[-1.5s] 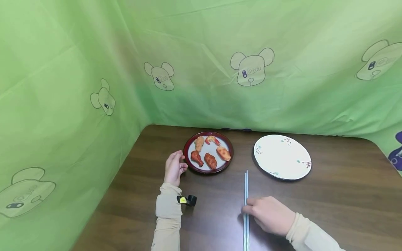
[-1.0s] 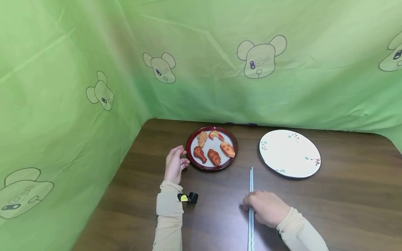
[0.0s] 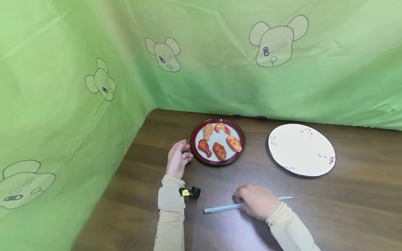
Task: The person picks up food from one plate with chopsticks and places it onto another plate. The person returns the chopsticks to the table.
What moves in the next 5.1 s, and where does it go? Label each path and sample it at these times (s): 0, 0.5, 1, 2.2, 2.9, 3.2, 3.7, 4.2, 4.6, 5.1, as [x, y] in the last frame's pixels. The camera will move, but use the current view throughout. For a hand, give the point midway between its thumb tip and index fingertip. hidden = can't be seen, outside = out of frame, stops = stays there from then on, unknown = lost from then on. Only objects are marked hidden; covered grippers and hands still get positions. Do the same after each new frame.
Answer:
light blue chopsticks: [248, 204] [239, 178] [258, 173] [272, 179] [273, 177] [275, 176] [275, 169] [257, 152] [254, 153] [239, 165]
right hand: [247, 209] [245, 188] [257, 177] [265, 179] [271, 179] [276, 179] [265, 168] [250, 147] [250, 147] [235, 163]

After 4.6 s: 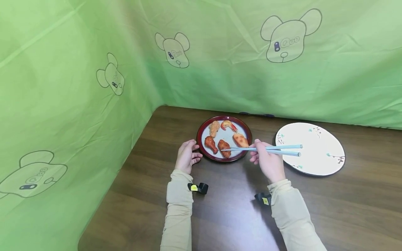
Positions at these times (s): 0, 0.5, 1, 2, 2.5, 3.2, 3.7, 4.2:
light blue chopsticks: [263, 149] [248, 161] [251, 159] [241, 163] [252, 155] [264, 149] [267, 149] [267, 149]
right hand: [258, 144] [243, 159] [245, 157] [234, 158] [248, 150] [258, 145] [264, 143] [263, 143]

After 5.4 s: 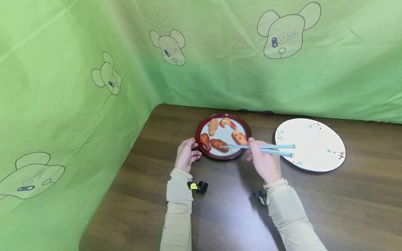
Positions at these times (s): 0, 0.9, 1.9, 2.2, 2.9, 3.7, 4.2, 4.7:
light blue chopsticks: [259, 148] [246, 159] [245, 161] [242, 160] [252, 152] [263, 148] [263, 148] [274, 144]
dark brown chicken wing: [219, 145] [219, 147] [220, 148] [221, 147] [225, 145] [225, 146] [225, 145] [236, 135]
right hand: [252, 143] [238, 155] [236, 159] [235, 156] [247, 149] [261, 143] [262, 143] [276, 138]

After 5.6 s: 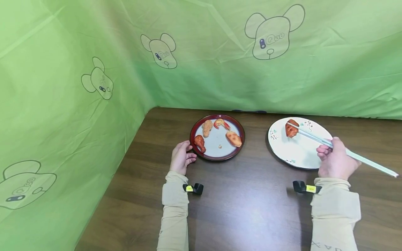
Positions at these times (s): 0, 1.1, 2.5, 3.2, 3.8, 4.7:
light blue chopsticks: [336, 147] [331, 148] [276, 148] [258, 154] [266, 146] [275, 144]
right hand: [347, 141] [334, 136] [268, 144] [252, 149] [260, 139] [271, 136]

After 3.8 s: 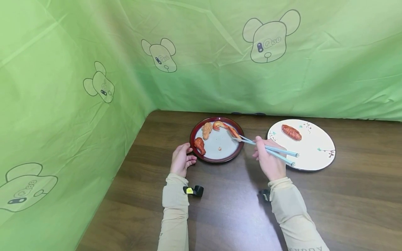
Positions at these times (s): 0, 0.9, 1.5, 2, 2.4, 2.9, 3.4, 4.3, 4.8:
light blue chopsticks: [265, 148] [274, 145] [276, 145] [277, 146] [277, 146] [277, 146] [276, 145] [263, 148] [253, 153]
light orange grilled chicken wing: [234, 133] [234, 137] [234, 139] [231, 141] [231, 141] [231, 140] [230, 141] [229, 140] [223, 141]
right hand: [259, 140] [270, 137] [274, 138] [273, 139] [273, 139] [274, 139] [274, 138] [257, 144] [245, 147]

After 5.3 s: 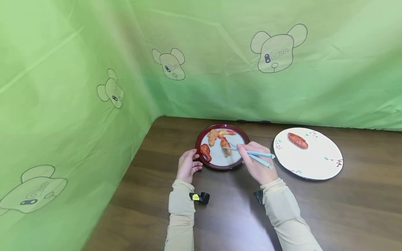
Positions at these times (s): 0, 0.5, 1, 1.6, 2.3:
light blue chopsticks: [249, 154] [239, 155] [240, 148] [261, 147] [261, 154]
right hand: [242, 149] [234, 154] [237, 144] [257, 142] [259, 149]

